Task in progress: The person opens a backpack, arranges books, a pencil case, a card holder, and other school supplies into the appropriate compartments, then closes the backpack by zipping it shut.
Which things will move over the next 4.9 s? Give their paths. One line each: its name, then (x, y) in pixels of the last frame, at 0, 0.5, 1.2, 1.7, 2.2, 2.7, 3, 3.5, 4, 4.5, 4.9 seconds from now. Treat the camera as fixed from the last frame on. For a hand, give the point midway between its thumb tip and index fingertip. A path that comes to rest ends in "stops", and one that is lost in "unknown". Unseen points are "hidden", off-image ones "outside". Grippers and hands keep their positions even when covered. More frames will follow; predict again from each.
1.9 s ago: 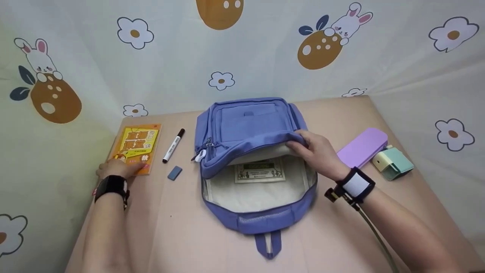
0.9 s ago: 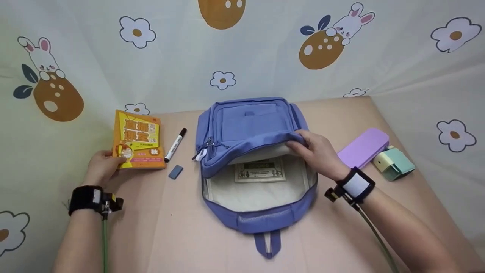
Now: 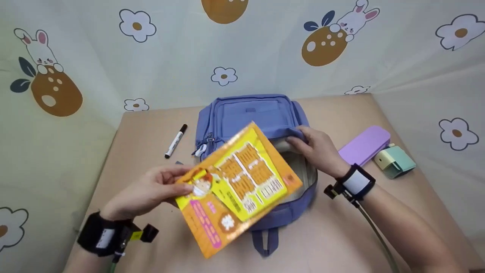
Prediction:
orange and yellow book: (236, 189) (258, 204) (256, 174) (258, 168) (260, 166) (260, 169) (260, 169) (260, 169) hidden hidden hidden
blue backpack: (256, 140) (256, 153) (256, 159) stops
left hand: (193, 182) (225, 203) (232, 176) (234, 173) (236, 169) (231, 177) (237, 177) (227, 156) (227, 184) (225, 196) (227, 205)
right hand: (285, 141) (286, 141) (284, 140) (285, 140) (284, 140) (284, 141) (284, 142) (287, 147) (295, 178) (294, 191) (294, 198)

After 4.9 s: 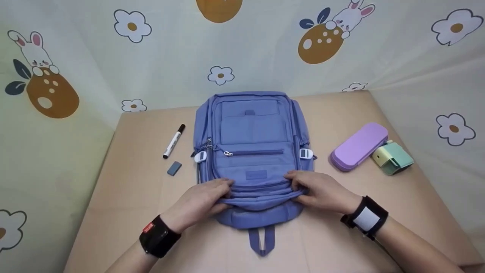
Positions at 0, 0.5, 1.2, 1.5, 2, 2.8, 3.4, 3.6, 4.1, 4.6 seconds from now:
left hand: (226, 204) (225, 209) (192, 159) (187, 157) (192, 155) (191, 157) (190, 165) (192, 171) stops
right hand: (293, 196) (292, 199) (289, 200) (286, 195) (237, 166) (194, 156) (196, 155) (198, 155) (200, 157) (207, 168)

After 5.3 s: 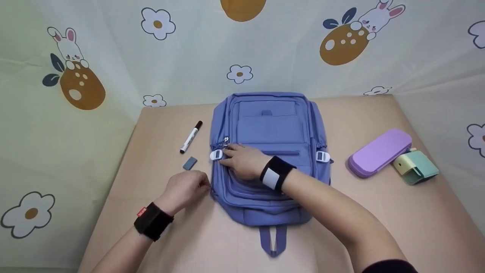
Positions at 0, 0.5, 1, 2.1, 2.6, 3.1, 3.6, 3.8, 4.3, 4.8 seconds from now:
left hand: (205, 189) (206, 196) (206, 196) (229, 210) (227, 211) (234, 214) (258, 215) stops
right hand: (221, 166) (222, 166) (249, 205) (253, 197) (284, 204) (283, 194) (283, 196) (290, 198) (314, 196) (312, 194)

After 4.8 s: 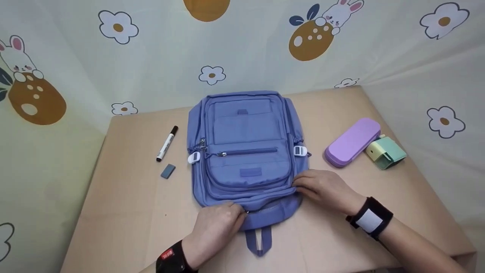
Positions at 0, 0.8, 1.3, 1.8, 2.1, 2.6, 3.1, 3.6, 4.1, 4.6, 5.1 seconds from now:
left hand: (240, 217) (264, 215) (243, 205) (242, 202) (242, 203) (243, 203) (242, 206) (264, 202) (276, 196) stops
right hand: (292, 190) (291, 188) (292, 189) (279, 214) (276, 213) (281, 206) (299, 195) (300, 198) (300, 196) (310, 187) (311, 180)

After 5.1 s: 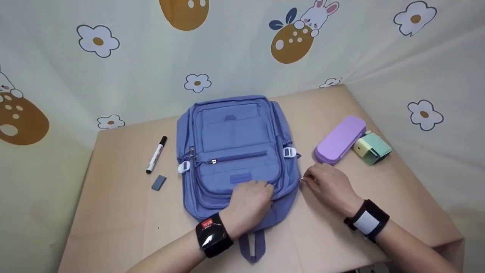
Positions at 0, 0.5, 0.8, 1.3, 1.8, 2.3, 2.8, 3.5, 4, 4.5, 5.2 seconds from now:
left hand: (266, 199) (282, 194) (287, 189) (283, 185) (281, 187) (281, 188) (282, 189) (282, 190) (283, 192) (240, 174) (185, 163)
right hand: (302, 181) (303, 181) (303, 180) (303, 175) (299, 158) (293, 144) (292, 143) (295, 141) (279, 157) (279, 164) (278, 161)

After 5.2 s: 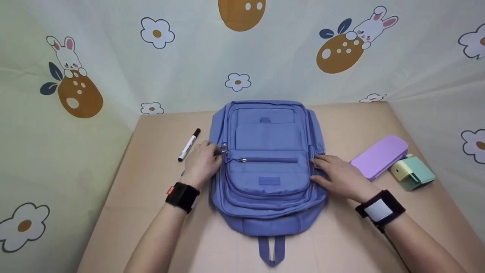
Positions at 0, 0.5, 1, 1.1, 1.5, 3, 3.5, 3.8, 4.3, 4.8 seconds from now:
left hand: (216, 157) (222, 159) (216, 149) (217, 149) (217, 147) (217, 159) (217, 163) (217, 164) (216, 164) (217, 168)
right hand: (308, 169) (265, 156) (228, 144) (226, 144) (224, 146) (226, 148) (225, 147) (223, 153) (224, 167) (226, 164)

